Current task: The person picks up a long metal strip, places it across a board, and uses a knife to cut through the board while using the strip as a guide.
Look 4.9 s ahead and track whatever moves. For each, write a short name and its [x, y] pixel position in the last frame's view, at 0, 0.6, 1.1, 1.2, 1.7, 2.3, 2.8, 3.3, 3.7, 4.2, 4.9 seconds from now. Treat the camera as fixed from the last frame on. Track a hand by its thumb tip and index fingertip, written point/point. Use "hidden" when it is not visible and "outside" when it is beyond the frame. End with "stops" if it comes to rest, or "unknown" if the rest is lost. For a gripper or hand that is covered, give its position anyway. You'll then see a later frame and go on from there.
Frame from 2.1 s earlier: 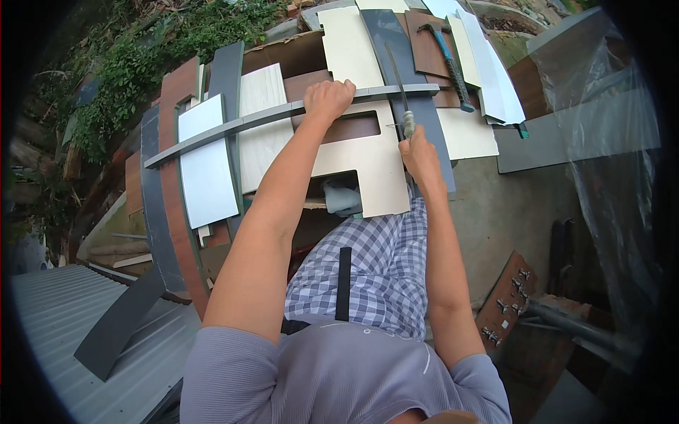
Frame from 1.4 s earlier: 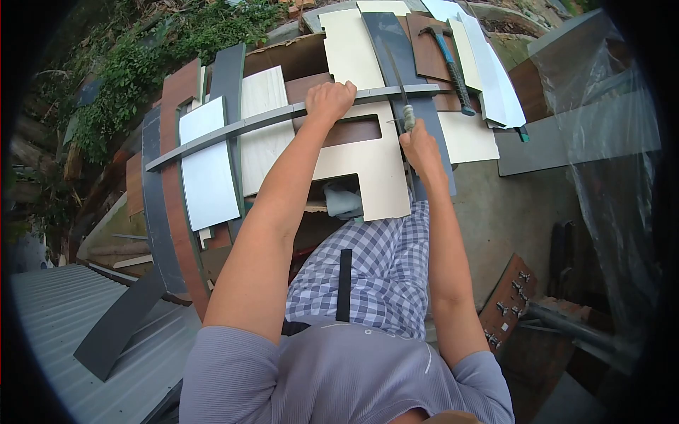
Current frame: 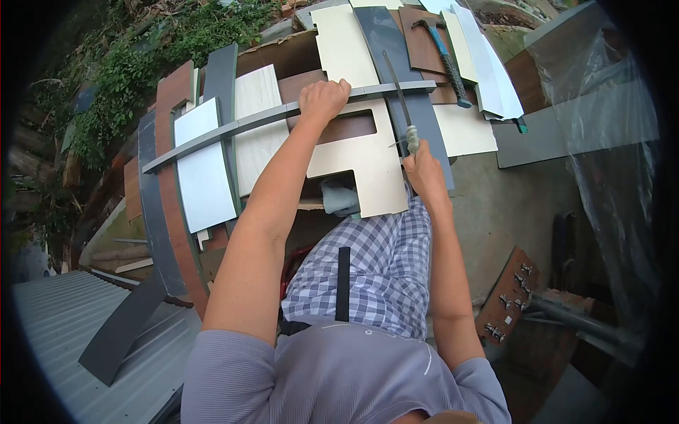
hacksaw with pale handle: [406, 114] [401, 98] [400, 94] [395, 85] [402, 105] [394, 80] [396, 85] [405, 105] [395, 81] [402, 110] [395, 82]
right hand: [411, 156]/[419, 150] [405, 140]/[414, 135] [405, 133]/[413, 128] [399, 124]/[408, 119] [407, 148]/[415, 143] [398, 117]/[407, 112] [400, 124]/[409, 121] [410, 148]/[419, 143] [398, 117]/[408, 113] [408, 155]/[416, 150] [398, 117]/[408, 113]

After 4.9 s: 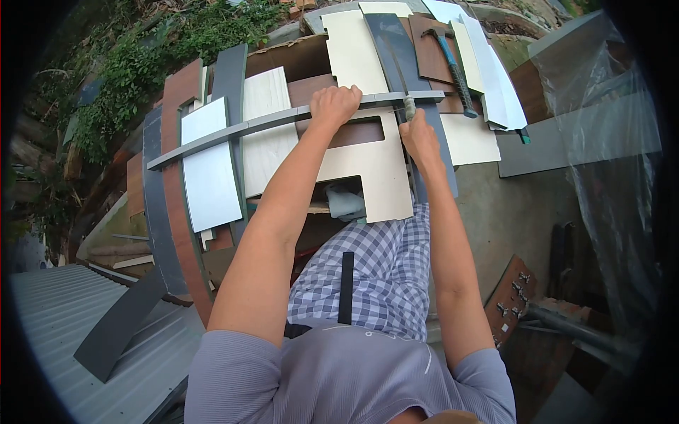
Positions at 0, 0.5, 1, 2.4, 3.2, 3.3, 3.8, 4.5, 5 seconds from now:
hacksaw with pale handle: [404, 90] [408, 100] [411, 109] [404, 87] [413, 124] [416, 140] [407, 93] [418, 130] [407, 96]
right hand: [406, 125]/[416, 122] [410, 138]/[418, 135] [415, 151]/[424, 145] [405, 121]/[415, 118] [416, 170]/[425, 166] [420, 186]/[428, 181] [410, 129]/[418, 126] [422, 178]/[430, 171] [411, 131]/[419, 128]

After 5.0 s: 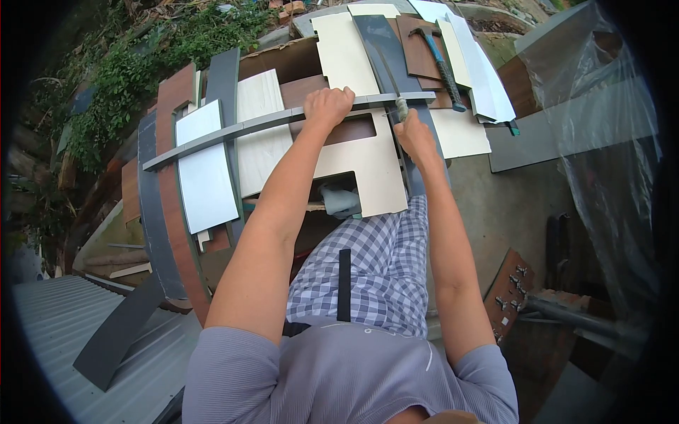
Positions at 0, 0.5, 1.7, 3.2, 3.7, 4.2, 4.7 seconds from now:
hacksaw with pale handle: [397, 92] [405, 120] [404, 113] [408, 133] [398, 92] [408, 132] [399, 92]
right hand: [402, 126]/[409, 123] [409, 164]/[417, 159] [407, 155]/[415, 152] [413, 177]/[420, 174] [400, 124]/[408, 121] [412, 176]/[420, 173] [402, 124]/[410, 122]

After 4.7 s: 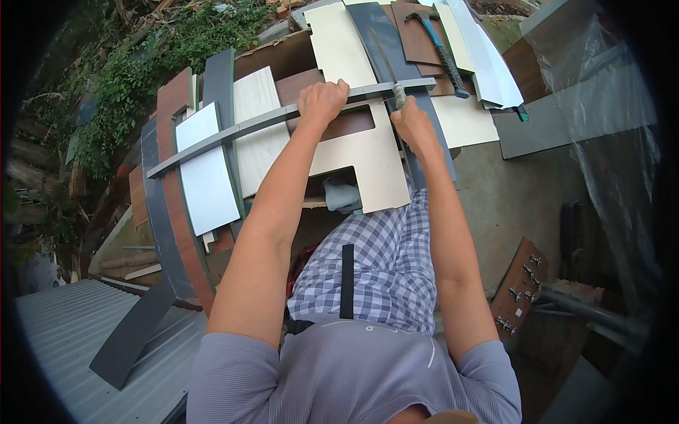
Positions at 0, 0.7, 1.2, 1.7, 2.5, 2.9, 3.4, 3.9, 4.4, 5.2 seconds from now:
hacksaw with pale handle: [395, 81] [406, 121] [394, 82] [405, 120] [399, 94] [409, 117] [394, 82] [409, 118] [393, 79] [395, 87]
right hand: [400, 114]/[409, 112] [413, 168]/[422, 164] [399, 115]/[408, 112] [413, 167]/[421, 162] [404, 133]/[413, 130] [416, 164]/[423, 158] [400, 118]/[409, 114] [416, 165]/[424, 159] [400, 113]/[408, 111] [403, 126]/[411, 122]

